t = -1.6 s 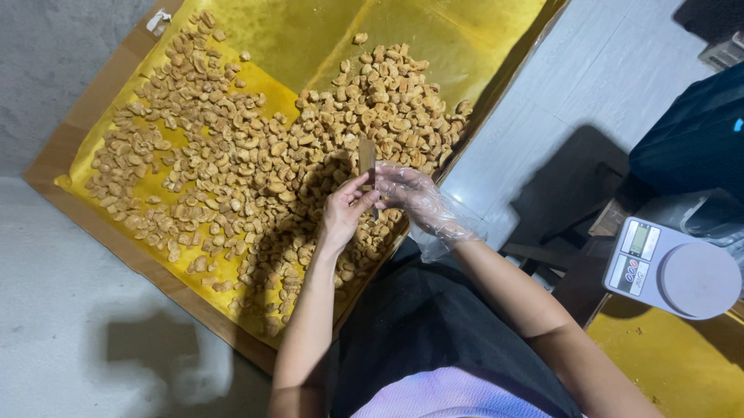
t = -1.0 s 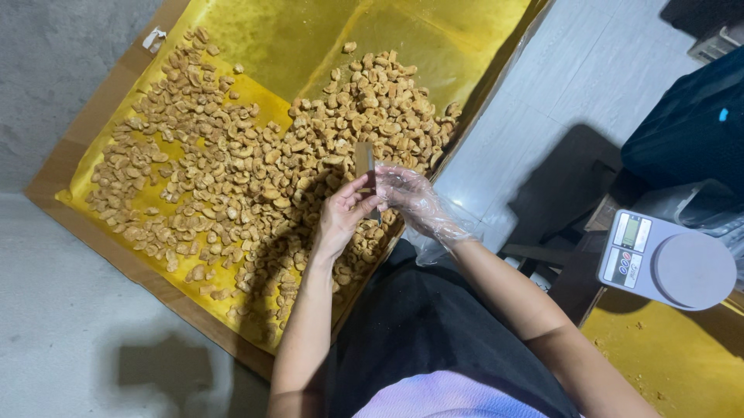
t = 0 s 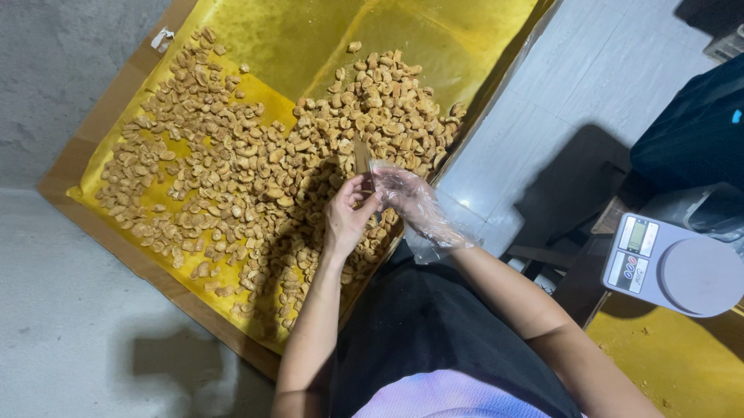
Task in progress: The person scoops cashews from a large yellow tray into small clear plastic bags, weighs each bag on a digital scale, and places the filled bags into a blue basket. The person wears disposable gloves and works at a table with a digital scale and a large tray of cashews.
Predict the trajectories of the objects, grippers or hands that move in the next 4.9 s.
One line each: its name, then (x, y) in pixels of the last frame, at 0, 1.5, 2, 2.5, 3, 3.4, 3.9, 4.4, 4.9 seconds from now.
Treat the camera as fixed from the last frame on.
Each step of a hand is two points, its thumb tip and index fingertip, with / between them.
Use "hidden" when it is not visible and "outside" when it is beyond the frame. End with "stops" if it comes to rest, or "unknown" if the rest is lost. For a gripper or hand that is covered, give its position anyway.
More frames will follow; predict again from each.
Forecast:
silver and clear plastic pouch: (365, 172) (356, 180) (327, 199) (329, 192) (331, 188) (331, 199) (333, 205) (336, 193) (338, 179)
left hand: (380, 197)/(370, 178) (357, 205)/(360, 190) (314, 219)/(291, 187) (273, 225)/(255, 200) (275, 214)/(252, 204) (280, 208)/(277, 203) (286, 209)/(285, 203) (273, 215)/(277, 200) (304, 220)/(299, 190)
right hand: (381, 197)/(375, 171) (365, 198)/(363, 196) (324, 194)/(322, 190) (347, 201)/(346, 200) (379, 188)/(370, 191) (373, 204)/(369, 213) (370, 210)/(358, 214) (384, 186)/(378, 186) (389, 170)/(375, 169)

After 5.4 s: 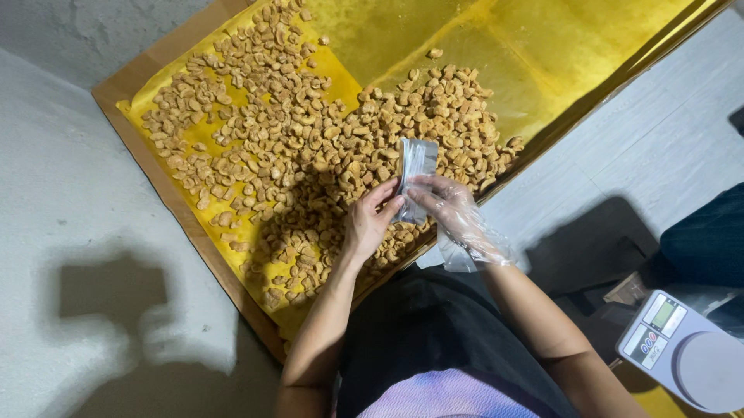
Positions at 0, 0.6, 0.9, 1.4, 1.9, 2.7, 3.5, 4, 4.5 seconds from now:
silver and clear plastic pouch: (416, 176) (412, 169) (410, 169) (404, 173) (401, 186) (394, 184) (413, 191) (413, 181) (425, 165)
left hand: (402, 202)/(395, 179) (409, 207)/(396, 181) (404, 204)/(397, 184) (395, 201)/(382, 172) (378, 199)/(385, 187) (320, 190)/(337, 185) (341, 195)/(345, 192) (340, 197)/(346, 202) (372, 178)/(362, 164)
right hand: (411, 195)/(411, 181) (415, 196)/(411, 181) (416, 196)/(410, 183) (411, 191)/(409, 180) (419, 195)/(404, 187) (453, 199)/(442, 183) (480, 199)/(467, 181) (482, 195)/(469, 177) (445, 185)/(437, 174)

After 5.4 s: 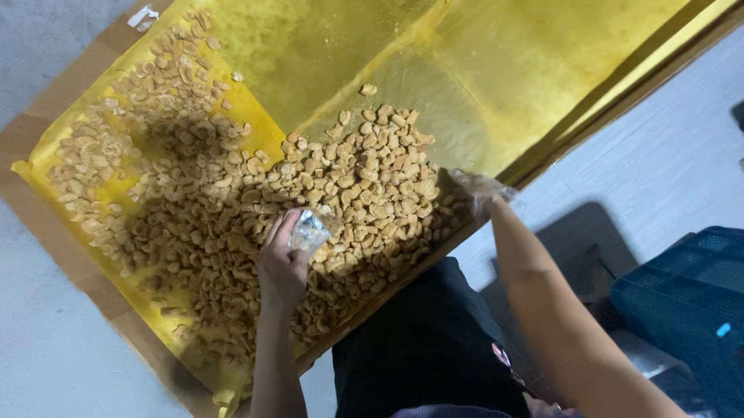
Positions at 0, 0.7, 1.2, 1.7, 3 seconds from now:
silver and clear plastic pouch: (308, 233) (321, 227) (349, 238) (372, 242) (363, 247)
handful of cashews: hidden (396, 188) (391, 182) (381, 245) hidden
left hand: (296, 248)/(296, 210) (306, 252)/(304, 212) (363, 254)/(342, 217) (391, 258)/(341, 219) (369, 255)/(336, 219)
right hand: (449, 171)/(455, 173) (398, 163)/(393, 166) (414, 147)/(383, 155) (401, 215)/(389, 199) (386, 208)/(383, 205)

